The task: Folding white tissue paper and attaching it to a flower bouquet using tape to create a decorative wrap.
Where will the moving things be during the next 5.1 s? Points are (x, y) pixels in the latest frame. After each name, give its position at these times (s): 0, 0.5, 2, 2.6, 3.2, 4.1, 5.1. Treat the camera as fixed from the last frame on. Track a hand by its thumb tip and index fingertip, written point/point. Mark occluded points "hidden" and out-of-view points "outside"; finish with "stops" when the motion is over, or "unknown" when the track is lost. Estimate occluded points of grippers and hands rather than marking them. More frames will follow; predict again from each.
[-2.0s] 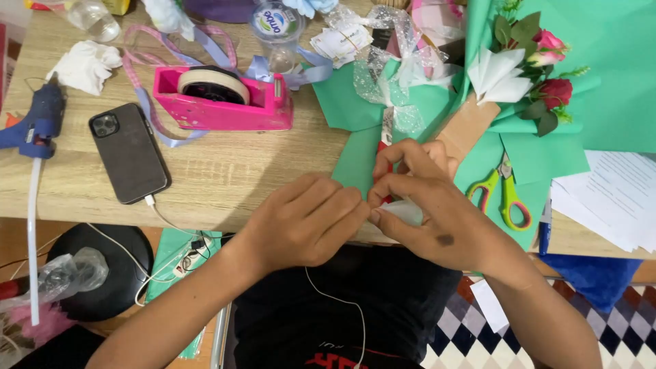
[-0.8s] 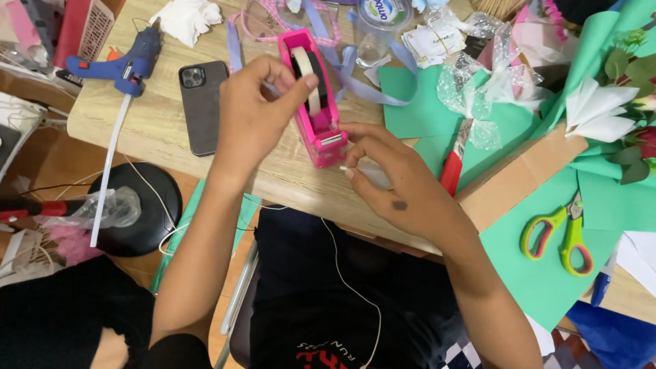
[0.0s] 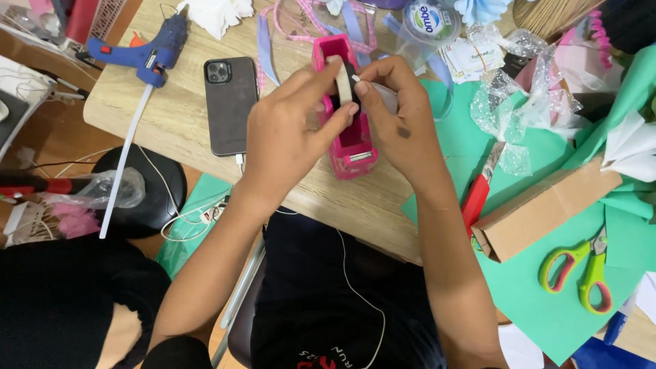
pink tape dispenser: (344, 107) (345, 108) (351, 116) (351, 133) (349, 132) (342, 133) (343, 121)
folded white tissue paper: (383, 97) (380, 105) (377, 117) (375, 120) (373, 123) (371, 121) (372, 114)
left hand: (351, 108)/(337, 63) (339, 107)/(329, 85) (329, 79)/(330, 70) (327, 92)/(316, 87) (329, 98)/(320, 89) (325, 80)/(320, 78) (315, 87)/(312, 94)
right hand: (360, 90)/(361, 84) (355, 97)/(360, 92) (356, 109)/(360, 101) (353, 115)/(359, 105) (353, 118)/(358, 108) (350, 115)/(355, 107) (352, 108)/(354, 100)

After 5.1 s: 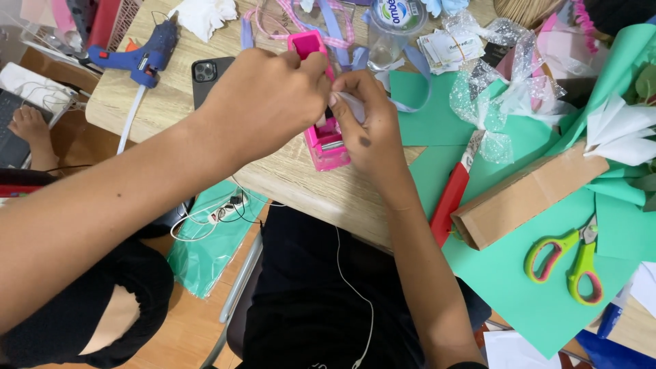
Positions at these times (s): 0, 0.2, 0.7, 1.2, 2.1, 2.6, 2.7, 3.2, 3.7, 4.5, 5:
pink tape dispenser: (322, 113) (330, 96) (330, 96) (328, 92) (317, 94) (301, 101) (294, 104) (291, 111) (291, 111) (284, 102) (294, 94)
folded white tissue paper: (352, 106) (356, 107) (356, 108) (363, 110) (378, 164) (381, 192) (382, 197) (385, 224) (351, 206) (316, 223) (322, 224)
left hand: (295, 82)/(292, 89) (312, 91)/(307, 83) (302, 79)/(299, 84) (314, 76)/(309, 69) (328, 191)/(323, 181) (337, 209)/(324, 201) (334, 213)/(319, 208) (335, 202)/(332, 190) (304, 194)/(306, 179) (289, 159)/(291, 168) (291, 177)/(281, 188)
right hand: (332, 101)/(333, 93) (339, 100)/(342, 89) (339, 100)/(341, 90) (351, 95)/(355, 92) (355, 158)/(356, 157) (319, 227)/(318, 192) (320, 225)/(326, 167) (385, 215)/(380, 215) (355, 188)/(355, 184) (318, 215)/(319, 213) (314, 214)/(314, 211)

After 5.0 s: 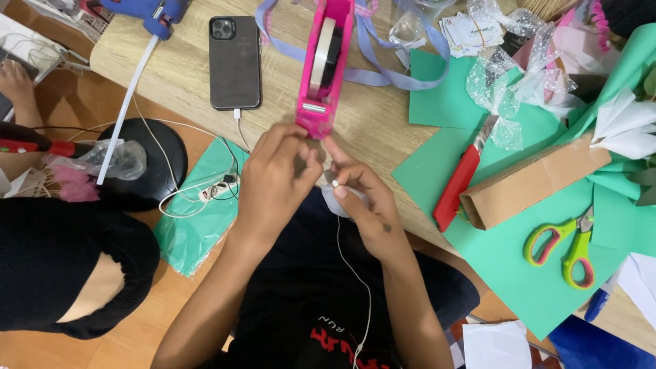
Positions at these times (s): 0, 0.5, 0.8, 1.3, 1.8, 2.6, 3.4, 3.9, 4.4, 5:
pink tape dispenser: (325, 66) (361, 69) stops
folded white tissue paper: (340, 199) (406, 210) (407, 213) (410, 220) (414, 224) (429, 213) (431, 229) (429, 234) (450, 279) outside
left hand: (314, 150)/(304, 160) (373, 216)/(378, 211) (378, 214)/(385, 210) (376, 211)/(375, 208) (389, 198)/(390, 207) (402, 195)/(403, 184) (394, 212)/(405, 201) (393, 221)/(393, 212) (399, 280)/(399, 266) outside
right hand: (334, 188)/(333, 186) (380, 201)/(379, 196) (379, 204)/(382, 198) (378, 200)/(380, 197) (395, 189)/(390, 196) (403, 188)/(416, 186) (395, 209)/(406, 209) (402, 213)/(407, 212) (415, 251)/(424, 251) (480, 358)/(495, 356)

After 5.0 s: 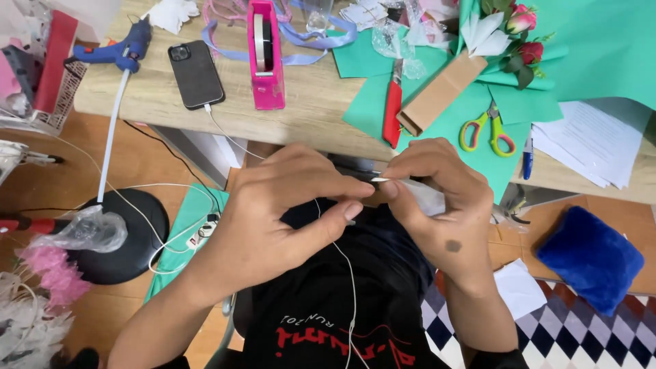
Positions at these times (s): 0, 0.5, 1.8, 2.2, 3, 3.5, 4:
folded white tissue paper: (420, 197) (402, 204) (388, 219) (399, 158) (435, 201) (435, 185) (438, 180)
left hand: (350, 216)/(366, 193) (360, 204)/(374, 153) (349, 207)/(347, 208) (355, 182)/(354, 183) (367, 215)/(373, 217) (366, 185)/(370, 179) (328, 176)/(365, 255)
right hand: (385, 191)/(387, 179) (367, 201)/(368, 190) (355, 198)/(362, 199) (381, 213)/(375, 196) (384, 214)/(384, 211) (389, 202)/(386, 193) (397, 198)/(391, 194)

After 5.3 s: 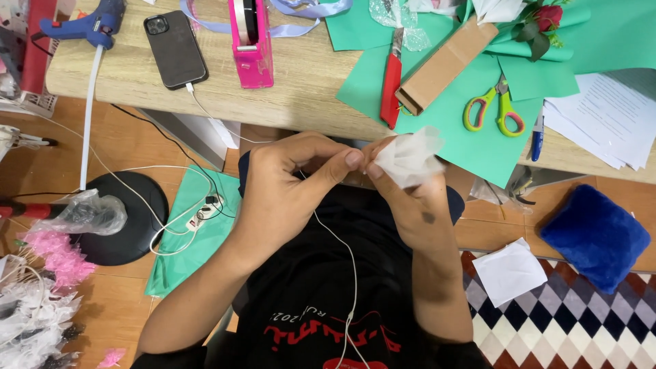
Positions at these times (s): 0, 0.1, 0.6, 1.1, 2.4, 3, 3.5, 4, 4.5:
folded white tissue paper: (410, 158) (411, 157) (414, 149) (428, 159) (414, 184) (433, 174) (414, 150) (413, 161) (427, 206)
left hand: (357, 152)/(359, 160) (358, 154)/(360, 159) (375, 181)/(372, 175) (372, 181)/(385, 171) (376, 178)/(377, 169) (403, 202)/(404, 191) (380, 179)/(389, 186) (388, 180)/(397, 187) (402, 194)/(405, 181)
right hand: (370, 162)/(367, 165) (369, 162)/(366, 167) (380, 161)/(384, 150) (395, 161)/(402, 153) (387, 189)/(399, 176) (412, 210)/(412, 193) (395, 191)/(401, 174) (393, 189)/(396, 183) (403, 186)/(405, 185)

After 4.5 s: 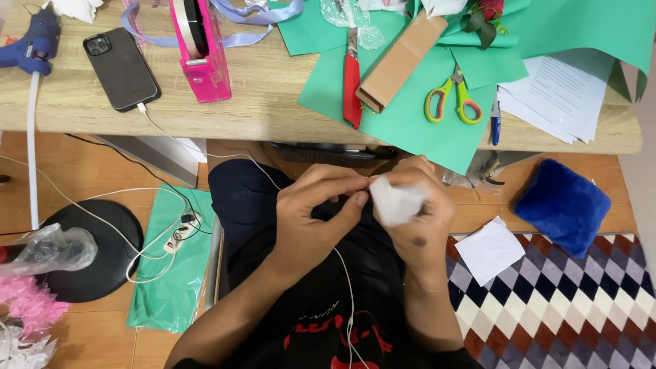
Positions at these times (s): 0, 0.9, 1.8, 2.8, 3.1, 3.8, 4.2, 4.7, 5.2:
folded white tissue paper: (396, 201) (334, 149) (330, 143) (401, 162) (364, 154) (338, 134) (319, 99) (323, 118) (377, 123)
rose bouquet with green wrap and cardboard base: (434, 19) (434, 19) (434, 19) (434, 19) (434, 19) (434, 19) (434, 19) (434, 20) (423, 38)
left hand: (369, 192)/(370, 178) (349, 178)/(351, 186) (345, 170)/(350, 172) (362, 180)/(368, 162) (354, 180)/(364, 171) (366, 165)/(373, 161) (337, 130)/(351, 138) (337, 156)/(337, 157) (354, 142)/(352, 133)
right hand: (371, 183)/(372, 182) (359, 181)/(362, 169) (386, 181)/(389, 174) (377, 181)/(376, 180) (369, 185)/(381, 184) (361, 161)/(365, 151) (412, 96)/(422, 76) (395, 41)/(417, 66) (363, 105)/(414, 76)

